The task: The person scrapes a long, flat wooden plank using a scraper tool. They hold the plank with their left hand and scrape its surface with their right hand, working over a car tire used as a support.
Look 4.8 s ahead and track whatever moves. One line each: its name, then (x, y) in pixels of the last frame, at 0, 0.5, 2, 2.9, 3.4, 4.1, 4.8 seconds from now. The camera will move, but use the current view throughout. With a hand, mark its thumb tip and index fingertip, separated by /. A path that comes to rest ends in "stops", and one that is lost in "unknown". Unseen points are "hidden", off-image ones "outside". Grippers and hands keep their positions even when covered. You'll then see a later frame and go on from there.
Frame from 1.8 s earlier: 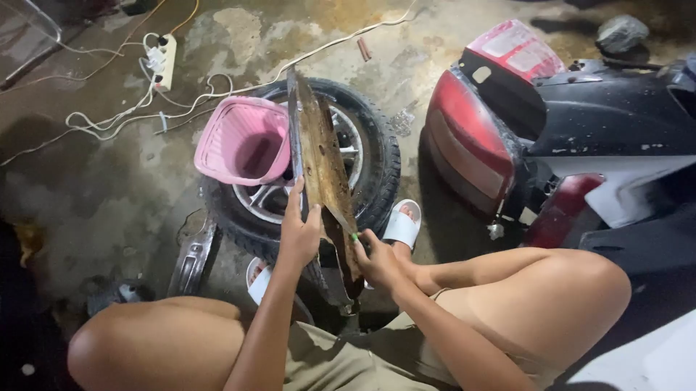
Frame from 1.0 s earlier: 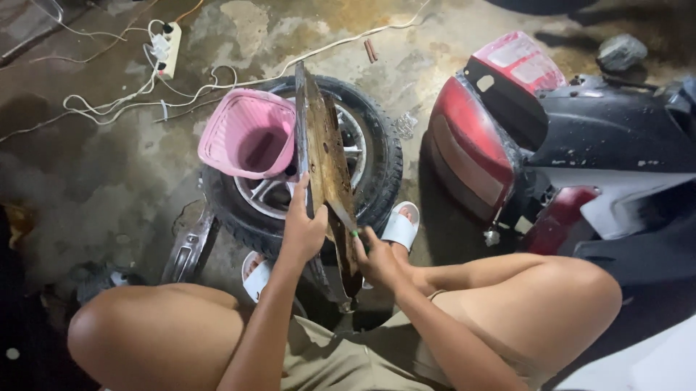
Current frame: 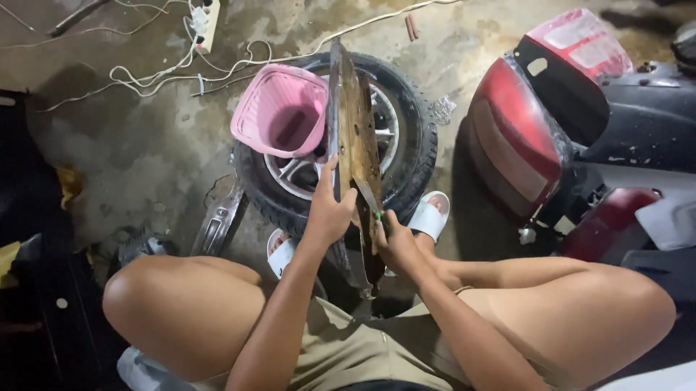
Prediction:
green-handled metal scraper: (376, 214) (374, 219) (376, 210) (375, 220) (384, 222) (392, 217) (386, 202)
right hand: (372, 225)/(377, 222) (376, 225)/(382, 224) (377, 220)/(381, 217) (374, 229)/(381, 227) (385, 234)/(390, 226) (391, 238)/(393, 217) (386, 223)/(388, 204)

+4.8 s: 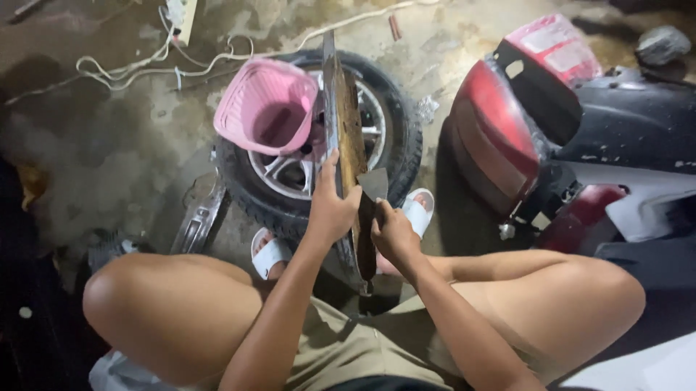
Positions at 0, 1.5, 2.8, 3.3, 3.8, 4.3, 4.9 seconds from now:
green-handled metal scraper: (376, 200) (377, 200) (401, 208) (402, 233) (387, 250) (374, 258) (372, 255)
left hand: (360, 182)/(337, 144) (363, 181)/(341, 145) (360, 181)/(339, 144) (355, 182)/(334, 146) (344, 182)/(327, 147) (336, 185)/(326, 151) (341, 182)/(328, 147)
right hand: (376, 220)/(378, 202) (376, 223)/(380, 202) (402, 232)/(400, 210) (413, 257)/(412, 236) (393, 274)/(391, 252) (375, 270)/(374, 257) (373, 262)/(375, 249)

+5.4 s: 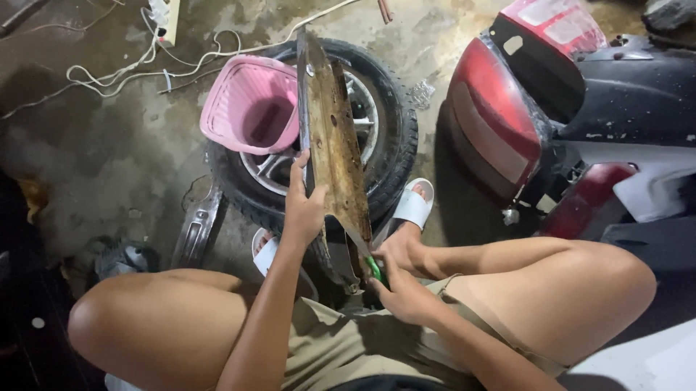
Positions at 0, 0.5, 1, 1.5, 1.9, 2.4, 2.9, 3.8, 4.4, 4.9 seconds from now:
green-handled metal scraper: (369, 256) (400, 233) (388, 222) (390, 224) (391, 221) (372, 194) (354, 196) (356, 206) (360, 194) (352, 201)
right hand: (369, 278)/(381, 250) (411, 253)/(408, 227) (397, 227)/(390, 213) (398, 230)/(390, 214) (411, 233)/(396, 208) (378, 189)/(385, 165) (355, 201)/(351, 175) (366, 207)/(354, 182) (363, 198)/(356, 174) (354, 211)/(345, 188)

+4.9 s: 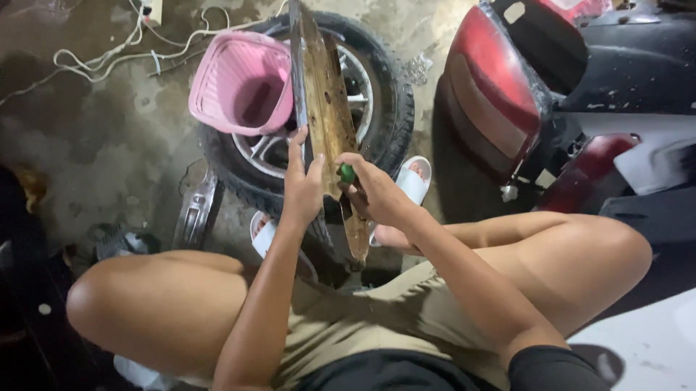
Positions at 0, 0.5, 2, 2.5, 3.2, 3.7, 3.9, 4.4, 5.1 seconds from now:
green-handled metal scraper: (346, 179) (345, 182) (349, 168) (345, 171) (351, 168) (346, 181) (346, 185) (347, 189) (349, 193)
right hand: (348, 189)/(338, 166) (349, 189)/(336, 163) (351, 171)/(344, 149) (343, 176)/(334, 151) (359, 178)/(347, 154) (349, 190)/(337, 165) (354, 191)/(340, 165) (354, 203)/(344, 176) (354, 209)/(346, 186)

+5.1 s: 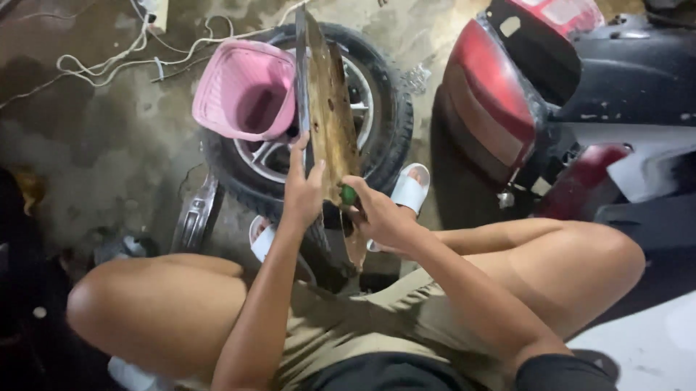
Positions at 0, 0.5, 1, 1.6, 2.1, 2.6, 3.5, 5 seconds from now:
green-handled metal scraper: (348, 200) (346, 201) (387, 181) (364, 195) (356, 217) (350, 210) (353, 205) (353, 197)
right hand: (353, 215)/(345, 193) (358, 225)/(341, 192) (396, 175)/(405, 150) (361, 208)/(364, 187) (352, 227)/(351, 205) (346, 220)/(343, 200) (347, 215)/(347, 195) (352, 215)/(352, 188)

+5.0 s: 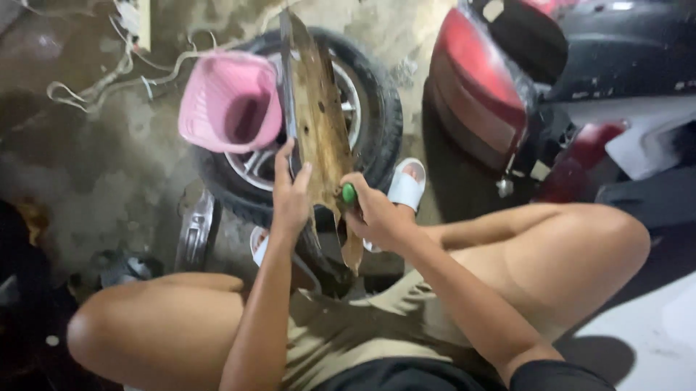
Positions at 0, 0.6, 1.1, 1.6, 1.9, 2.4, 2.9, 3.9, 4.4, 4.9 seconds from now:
green-handled metal scraper: (347, 195) (340, 201) (334, 208) (341, 207) (347, 206) (352, 203) (346, 208) (343, 211) (337, 212) (353, 201)
right hand: (348, 214)/(345, 187) (344, 219)/(337, 192) (344, 222)/(336, 189) (342, 220)/(341, 195) (345, 218)/(345, 196) (347, 217)/(347, 195) (345, 222)/(344, 198) (338, 221)/(341, 196) (336, 226)/(336, 200) (347, 213)/(349, 189)

